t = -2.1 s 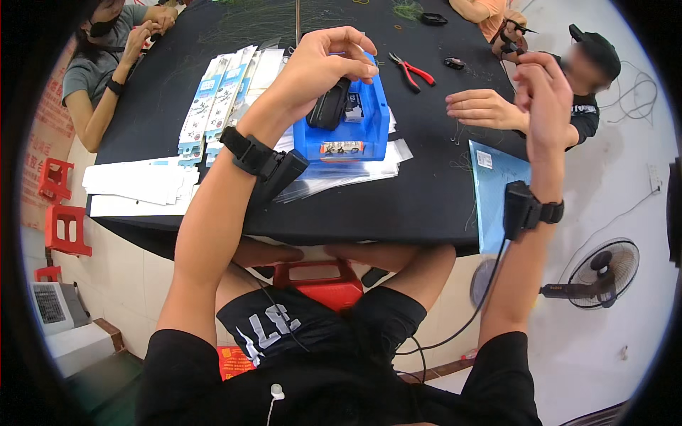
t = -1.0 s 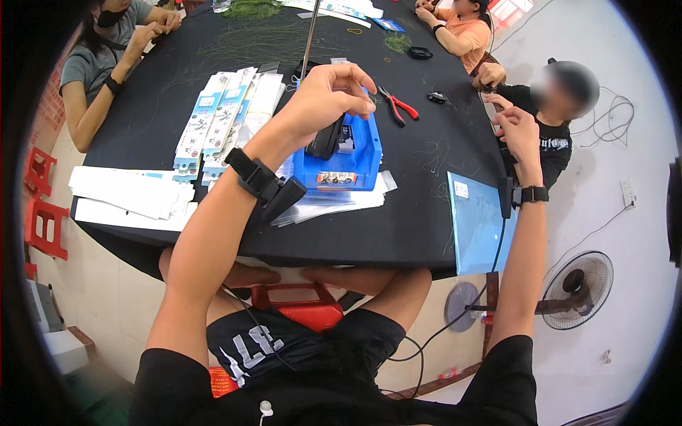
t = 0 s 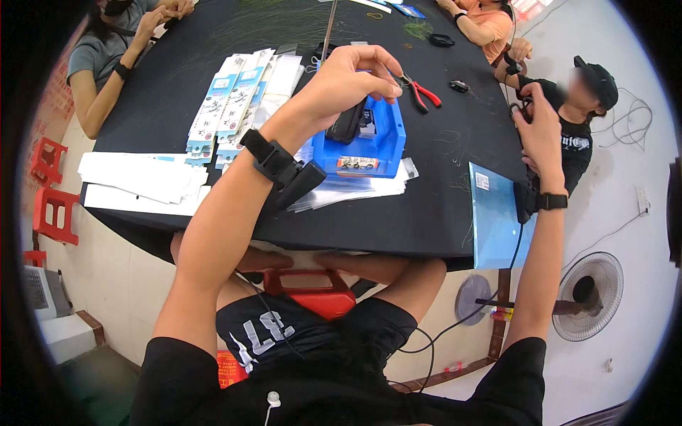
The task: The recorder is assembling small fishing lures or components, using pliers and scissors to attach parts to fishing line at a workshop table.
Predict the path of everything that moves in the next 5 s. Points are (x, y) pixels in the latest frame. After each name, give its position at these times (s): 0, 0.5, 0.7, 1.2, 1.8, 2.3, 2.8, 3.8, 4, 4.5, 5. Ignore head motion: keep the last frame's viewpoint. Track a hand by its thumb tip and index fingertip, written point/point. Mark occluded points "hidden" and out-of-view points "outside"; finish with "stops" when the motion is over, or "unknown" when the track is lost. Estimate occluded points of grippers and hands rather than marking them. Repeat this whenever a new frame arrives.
black scissors: (519, 108) (458, 104) (404, 110) (371, 128) (441, 107) (430, 119) (423, 125) stops
small fishing hook with line: (401, 87) (400, 61) (404, 54) (393, 46) (405, 61) (423, 98) (421, 95) stops
left hand: (397, 90)/(397, 79) (387, 57)/(385, 40) (381, 53)/(378, 34) (377, 48)/(366, 32) (395, 65)/(392, 47) (416, 96)/(415, 76) stops
right hand: (519, 111)/(527, 96) (473, 103)/(463, 95) (415, 114)/(412, 98) (382, 154)/(369, 120) (432, 124)/(435, 92) (434, 133)/(412, 111) (420, 132)/(410, 115) (409, 135)/(406, 117) (406, 135)/(406, 116) (404, 132)/(406, 116) (412, 130)/(406, 118)

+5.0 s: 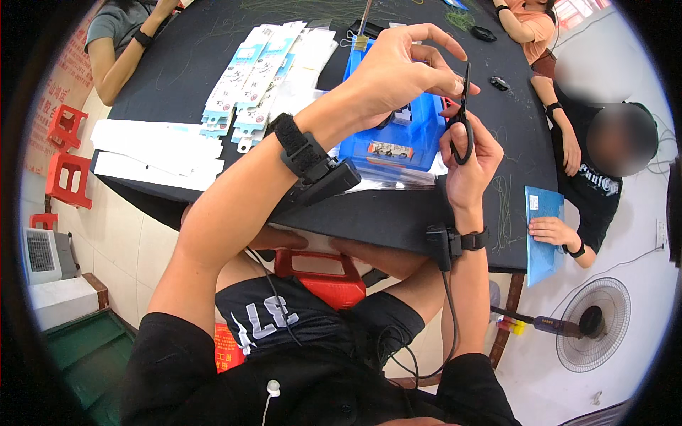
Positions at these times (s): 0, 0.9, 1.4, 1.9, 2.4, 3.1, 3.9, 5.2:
black scissors: (461, 115) (481, 142) (483, 106) (483, 106) (483, 106) (483, 106) (483, 106) hidden
small fishing hook with line: (466, 81) (464, 84) (468, 78) hidden hidden hidden outside outside
right hand: (452, 123)/(446, 109) (478, 142)/(487, 142) (492, 96)/(497, 100) unknown

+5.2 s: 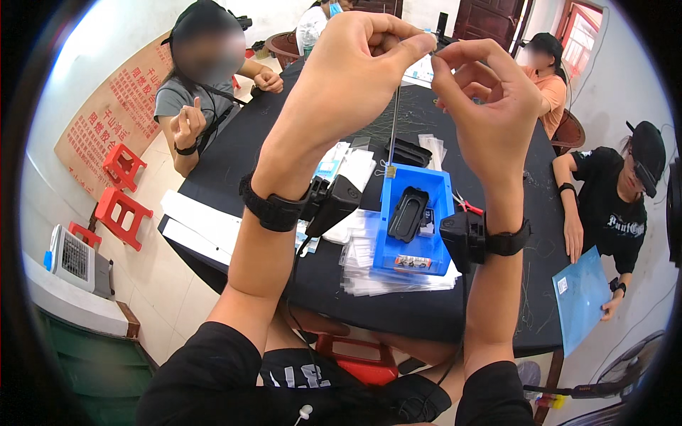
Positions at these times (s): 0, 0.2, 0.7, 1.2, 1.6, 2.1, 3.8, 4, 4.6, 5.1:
small fishing hook with line: (436, 46) (412, 30) (401, 47) (406, 51) (411, 49) (413, 48) (401, 50) stops
left hand: (429, 42)/(427, 40) (404, 28)/(410, 41) (394, 41)/(400, 53) (400, 47)/(405, 57) (408, 46)/(414, 60) (411, 40)/(416, 51) (394, 47)/(403, 55) (395, 48)/(402, 54) (397, 44)/(399, 52) (393, 41)/(394, 53)
right hand: (437, 64)/(441, 55) (434, 63)/(433, 47) (407, 75)/(404, 53) (414, 67)/(410, 52) (419, 59)/(415, 54) (420, 52)/(417, 49) (407, 63)/(405, 49) stops

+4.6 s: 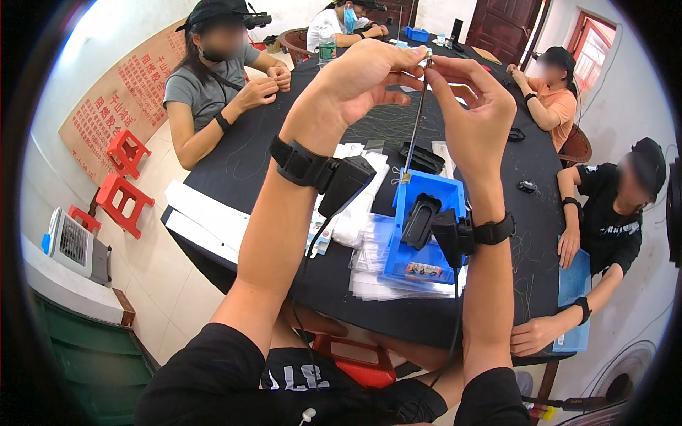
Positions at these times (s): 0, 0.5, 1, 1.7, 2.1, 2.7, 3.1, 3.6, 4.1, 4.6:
clear plastic sleeve: hidden hidden hidden hidden hidden (368, 249) (368, 249) (370, 226) (353, 243) (414, 196)
left hand: (425, 51)/(426, 59) (422, 48)/(421, 60) (421, 52)/(423, 61) (422, 57)/(423, 70) (424, 73)/(418, 84) (425, 80)/(418, 93) (422, 77)/(416, 94) (420, 79)/(413, 96) (421, 88)/(411, 106) (446, 119)/(423, 122)
right hand: (435, 73)/(433, 58) (432, 76)/(435, 59) (433, 75)/(435, 53) (431, 75)/(430, 55) (433, 73)/(429, 56) (449, 143)/(446, 122) (370, 279)/(367, 248) (370, 249)/(374, 222) (355, 253)/(352, 245) (433, 187)/(437, 174)

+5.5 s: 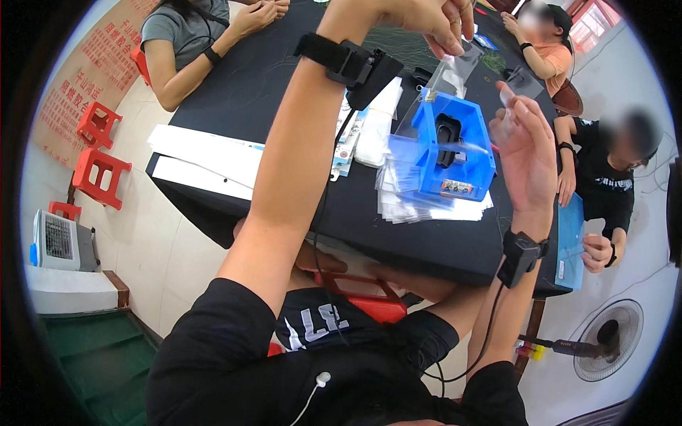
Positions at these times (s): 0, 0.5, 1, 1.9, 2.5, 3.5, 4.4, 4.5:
clear plastic sleeve: (501, 112) (397, 127) (395, 139) (487, 80) (459, 73) (513, 2) outside outside
left hand: (458, 49)/(462, 39) (474, 45)/(462, 39) (484, 40)/(460, 39) (498, 42)/(465, 43) (477, 47)/(472, 38) (475, 20)/(456, 43) stops
right hand: (509, 105)/(499, 94) (398, 133)/(397, 130) (398, 120)/(398, 115) (497, 71)/(490, 67) (437, 121)/(432, 91) outside outside outside

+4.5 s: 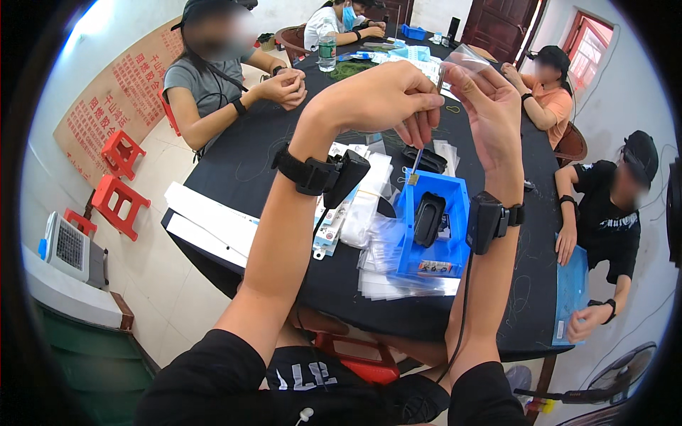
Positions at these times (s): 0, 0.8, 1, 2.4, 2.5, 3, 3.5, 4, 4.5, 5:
small fishing hook with line: (441, 78) (440, 77) (440, 77) (444, 75) (445, 75) (441, 73) (440, 73) (459, 73) (487, 74) hidden
clear plastic sleeve: (467, 63) (467, 58) (465, 59) (457, 52) (458, 52) (437, 90) (422, 121) (444, 124) (480, 130) (463, 158)
left hand: (444, 99)/(426, 125) (441, 99)/(423, 124) (441, 98)/(423, 123) (408, 42)/(412, 57) (396, 36)/(398, 48) (397, 32)/(389, 50) (432, 70)/(429, 66) outside (502, 56)/(493, 59) (490, 46)/(475, 56)
right hand: (456, 71)/(454, 57) (462, 69)/(459, 62) (461, 70)/(458, 63) (443, 73)/(443, 58) (443, 73)/(442, 59) (418, 137)/(420, 130) (411, 172)/(412, 166) (459, 53)/(462, 42) (500, 114)/(492, 99) (470, 161)/(466, 154)

